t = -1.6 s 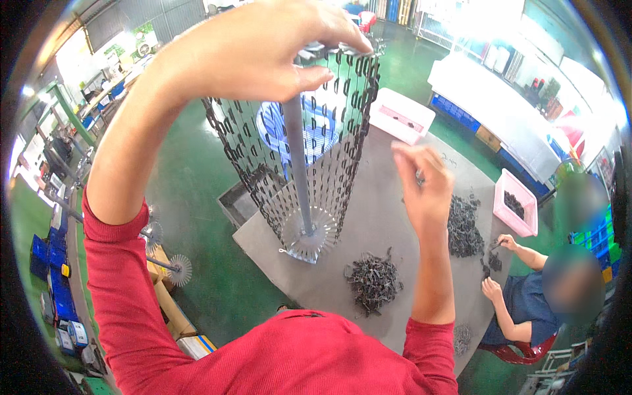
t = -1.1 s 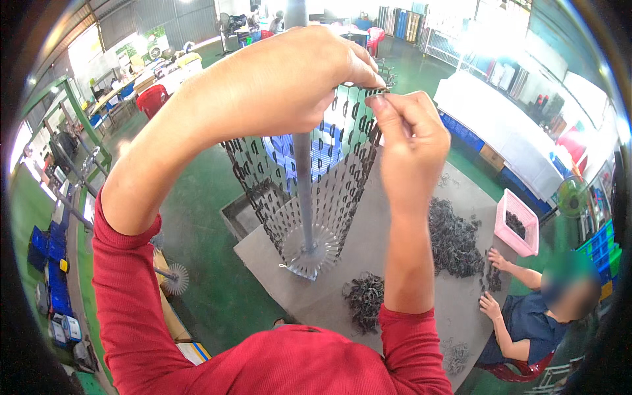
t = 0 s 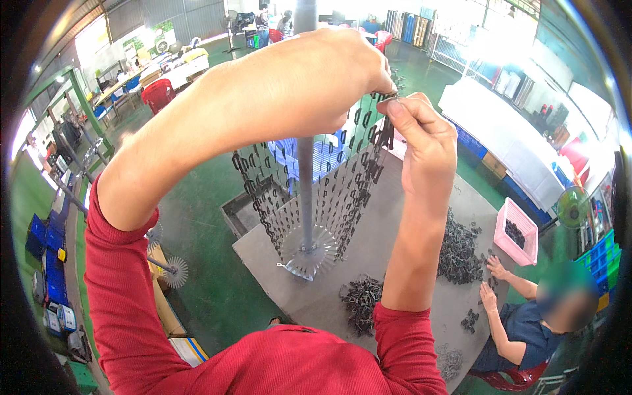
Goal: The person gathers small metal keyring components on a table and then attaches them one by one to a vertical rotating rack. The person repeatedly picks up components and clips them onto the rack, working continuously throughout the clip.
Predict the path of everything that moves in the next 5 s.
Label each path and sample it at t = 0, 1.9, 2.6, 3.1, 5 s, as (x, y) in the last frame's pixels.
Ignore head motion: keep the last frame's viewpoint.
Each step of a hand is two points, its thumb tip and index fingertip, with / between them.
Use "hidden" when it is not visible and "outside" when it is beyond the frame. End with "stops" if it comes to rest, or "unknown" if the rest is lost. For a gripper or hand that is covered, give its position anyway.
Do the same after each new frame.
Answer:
metal pole rack with spoked discs: (306, 173) (301, 206) (293, 181) (291, 182) (303, 206)
bunch of strung black metal rings: (375, 168) (369, 295) hidden hidden hidden
bunch of strung black metal rings: hidden hidden (355, 182) (379, 210) (373, 200)
left hand: (337, 88)/(371, 81) (306, 102)/(343, 75) (313, 84)/(362, 82) (304, 85)/(360, 77) (323, 104)/(380, 97)
right hand: (387, 106)/(380, 106) (378, 290)/(383, 290) (367, 111)/(371, 107) (406, 136)/(400, 135) (423, 116)/(412, 112)

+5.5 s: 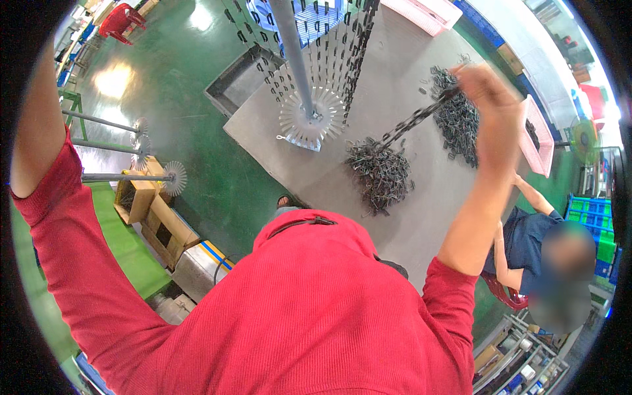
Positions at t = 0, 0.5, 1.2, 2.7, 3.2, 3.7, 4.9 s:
bunch of strung black metal rings: (415, 118) (385, 166) hidden hidden hidden hidden hidden
bunch of strung black metal rings: hidden hidden outside (468, 38) (436, 20) (463, 39) (412, 92)
right hand: (456, 77)/(451, 72) (402, 159)/(405, 157) unknown

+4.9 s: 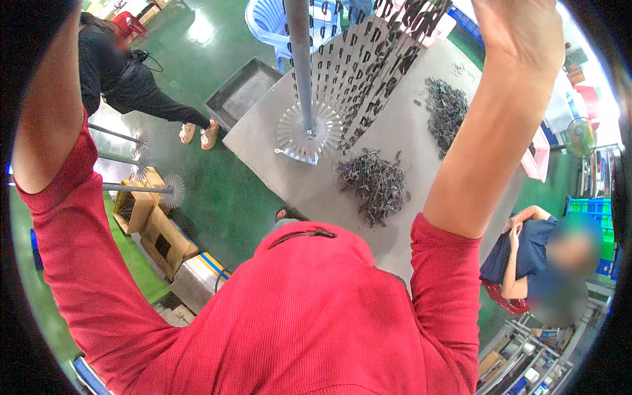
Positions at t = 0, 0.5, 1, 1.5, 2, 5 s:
metal pole rack with spoked discs: hidden hidden (270, 23) outside outside (313, 2)
bunch of strung black metal rings: (395, 74) (429, 126) (378, 181) hidden hidden hidden
bunch of strung black metal rings: hidden hidden hidden hidden (445, 12) (382, 181)

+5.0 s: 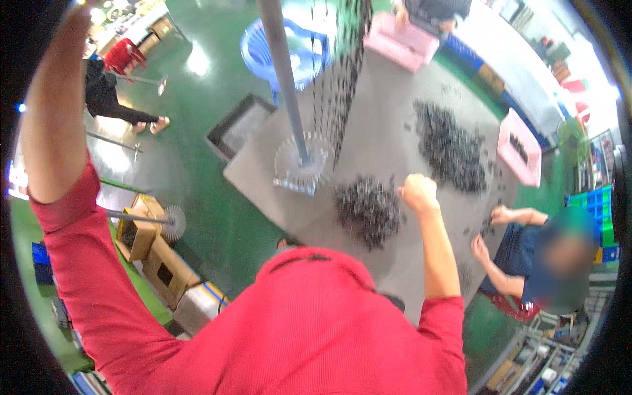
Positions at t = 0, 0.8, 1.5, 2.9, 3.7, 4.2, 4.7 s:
metal pole rack with spoked discs: (284, 79) (249, 57) (256, 56) (259, 59) (274, 79) (266, 84) (260, 88)
bunch of strung black metal rings: hidden (366, 66) (347, 46) (397, 74) (353, 71) (391, 135) (364, 199)
right hand: (396, 185)/(404, 181) outside outside outside outside (472, 33)/(455, 24) (379, 190)/(383, 191)

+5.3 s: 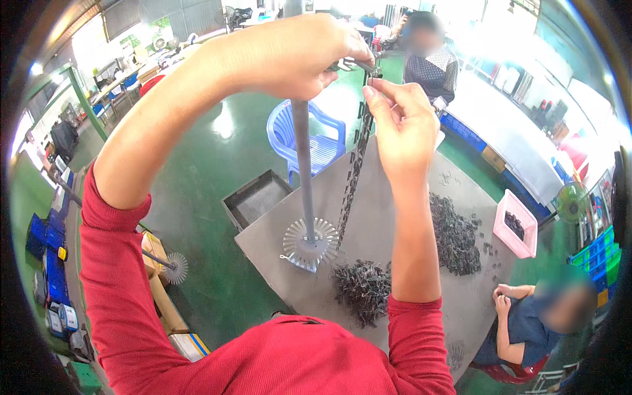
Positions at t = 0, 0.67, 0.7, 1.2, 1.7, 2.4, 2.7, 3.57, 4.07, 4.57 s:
metal pole rack with spoked discs: (303, 163) (310, 166) (310, 166) (317, 170) (313, 166) (318, 168) (321, 167) (314, 167) (322, 166) (316, 167)
bunch of strung black metal rings: hidden (381, 196) (381, 197) (373, 185) (395, 190) (381, 178) (384, 181) (370, 285) hidden hidden
bunch of strung black metal rings: hidden hidden hidden hidden hidden hidden (372, 171) (372, 171) (372, 171) (396, 194)
left hand: (328, 75)/(363, 60) (330, 70)/(378, 66) (327, 72)/(378, 67) (342, 85)/(388, 69) (334, 67)/(380, 68) (346, 81)/(390, 63) (351, 72)/(388, 62) (335, 72)/(373, 56) (364, 92)/(387, 68) (360, 81)/(387, 66)
right hand: (373, 95)/(376, 88) (421, 125)/(408, 130) (415, 128)/(403, 135) (386, 97)/(387, 94) (432, 115)/(420, 117) (394, 82)/(397, 81) (417, 87)/(411, 86) (390, 272)/(395, 270) (401, 110)/(405, 103) (424, 121)/(413, 126)

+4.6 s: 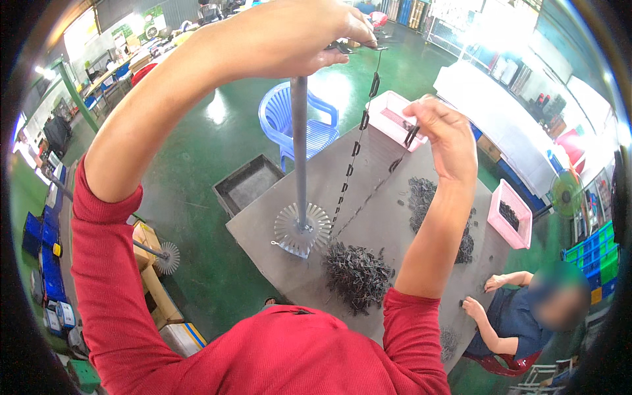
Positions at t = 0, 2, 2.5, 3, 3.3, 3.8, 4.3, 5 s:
metal pole rack with spoked discs: (299, 148) hidden (248, 142) (96, 132) (88, 121) (92, 108) (96, 119) (97, 143)
metal pole rack with spoked discs: (141, 247) (141, 247) (141, 247) (141, 247) (141, 247) (141, 247) (141, 247) (103, 214)
bunch of strung black metal rings: (385, 178) (351, 274) hidden hidden hidden hidden hidden hidden
right hand: (417, 102)/(405, 107) (348, 213)/(354, 193) (214, 94)/(224, 105) (124, 104)/(130, 109) (131, 127)/(138, 132) (125, 134)/(132, 135) (122, 149)/(127, 146) (123, 166)/(124, 162)

